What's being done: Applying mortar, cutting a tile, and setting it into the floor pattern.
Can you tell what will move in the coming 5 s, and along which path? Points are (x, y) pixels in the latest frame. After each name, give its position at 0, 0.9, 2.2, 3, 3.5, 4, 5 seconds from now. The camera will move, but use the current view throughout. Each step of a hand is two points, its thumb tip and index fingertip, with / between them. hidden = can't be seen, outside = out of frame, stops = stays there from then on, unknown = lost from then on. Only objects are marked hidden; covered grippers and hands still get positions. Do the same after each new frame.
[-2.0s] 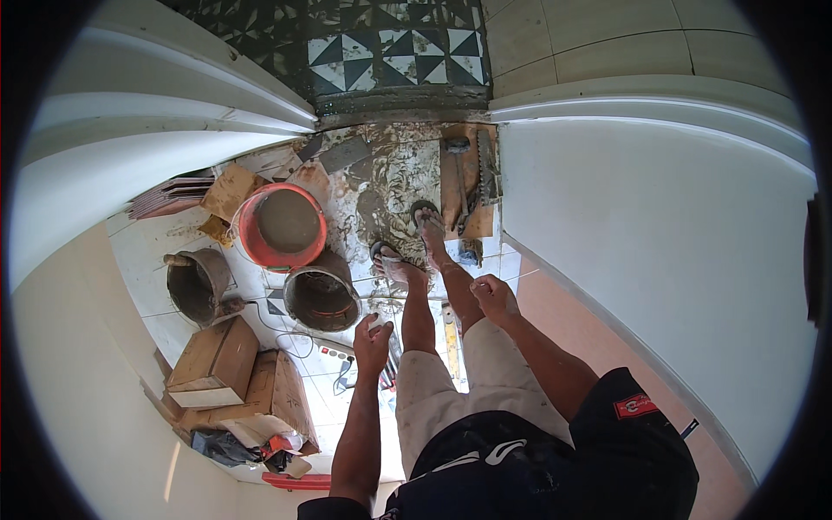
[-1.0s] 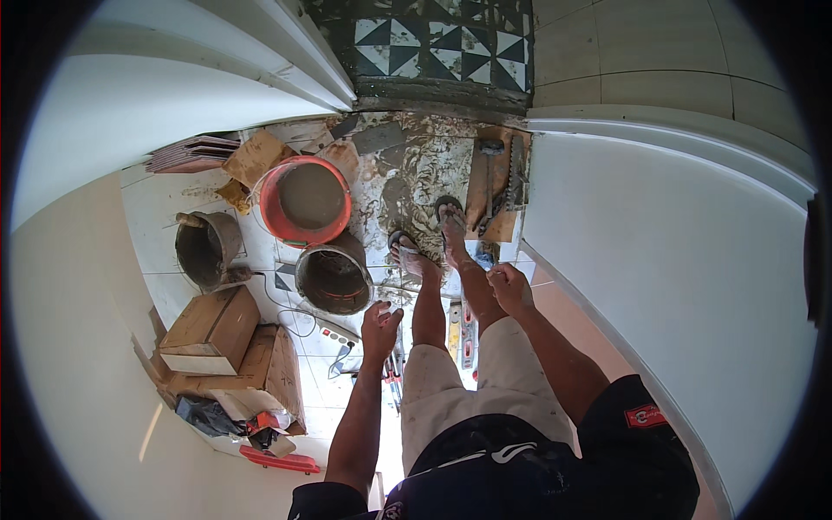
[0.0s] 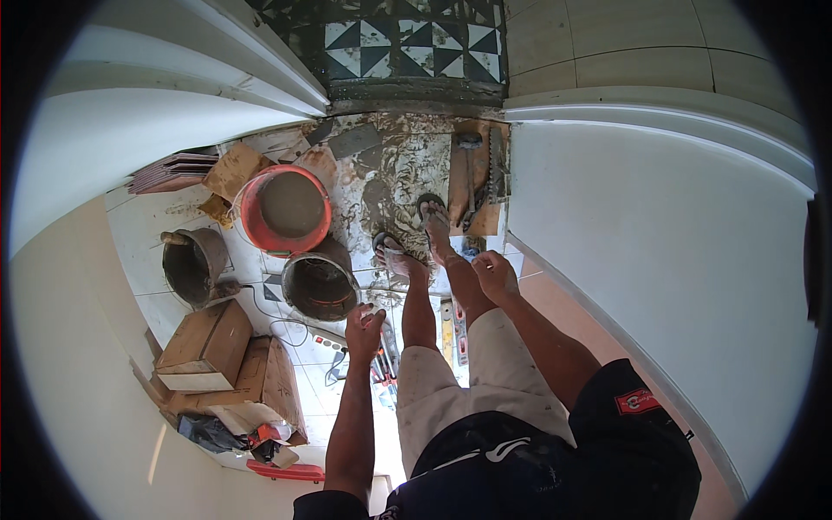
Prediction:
small white cigarette: (369, 317) (393, 301) (401, 321) (411, 377) (424, 382) (408, 376) (401, 378)
left hand: (382, 312)/(368, 305) (408, 295)/(396, 293) (411, 305)/(401, 313) (411, 368)/(409, 371) (422, 377)/(421, 376) (407, 373)/(403, 369) (402, 372)/(397, 371)
right hand: (473, 260)/(477, 259) (477, 245)/(482, 246) (474, 250)/(487, 246) (436, 306)/(444, 294) (426, 315)/(430, 305) (431, 316)/(437, 305) (438, 312)/(446, 302)

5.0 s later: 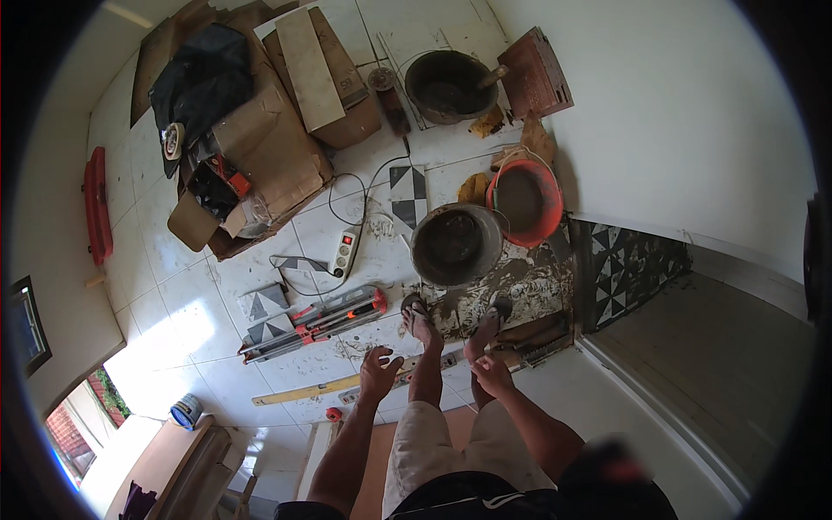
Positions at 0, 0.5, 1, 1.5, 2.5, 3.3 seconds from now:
small white cigarette: (386, 361) (384, 358) (389, 352) (443, 344) (472, 343) (474, 344)
left hand: (401, 360)/(388, 353) (398, 361)/(387, 350) (403, 355)/(389, 343) (457, 351)/(442, 339) (486, 344)/(472, 335) (489, 347)/(473, 339)
right hand: (470, 364)/(476, 366) (469, 368)/(476, 369) (469, 369)/(469, 369) (506, 362)/(506, 369) (526, 361)/(528, 365) (516, 359)/(520, 364)

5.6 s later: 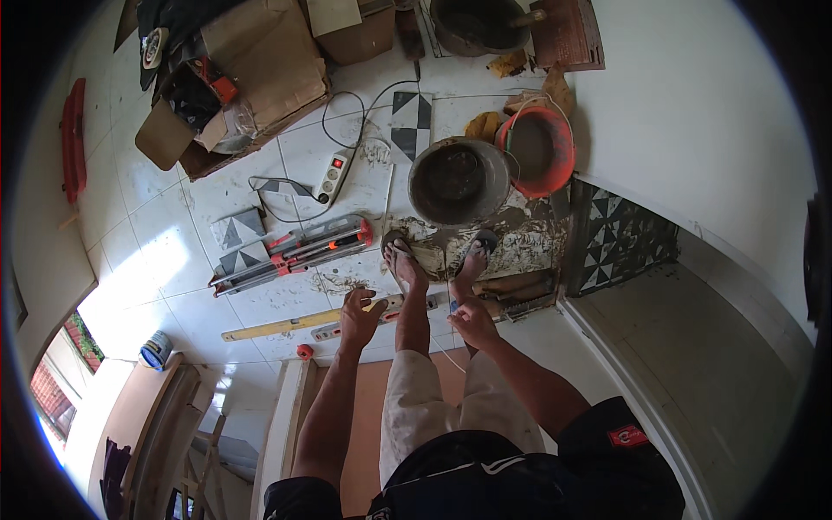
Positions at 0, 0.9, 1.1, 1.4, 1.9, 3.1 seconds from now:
small white cigarette: (368, 303) (364, 297) (363, 296) (361, 288) hidden hidden
left hand: (384, 304)/(371, 294) (374, 300)/(364, 292) (372, 295)/(363, 288) (374, 290)/(364, 283) (405, 293)/(395, 289) (353, 252)/(330, 246)
right hand: (450, 318)/(460, 315) (434, 327)/(443, 326) (432, 322)/(440, 325) (429, 326)/(437, 328) (464, 328)/(470, 332) (537, 283)/(538, 281)

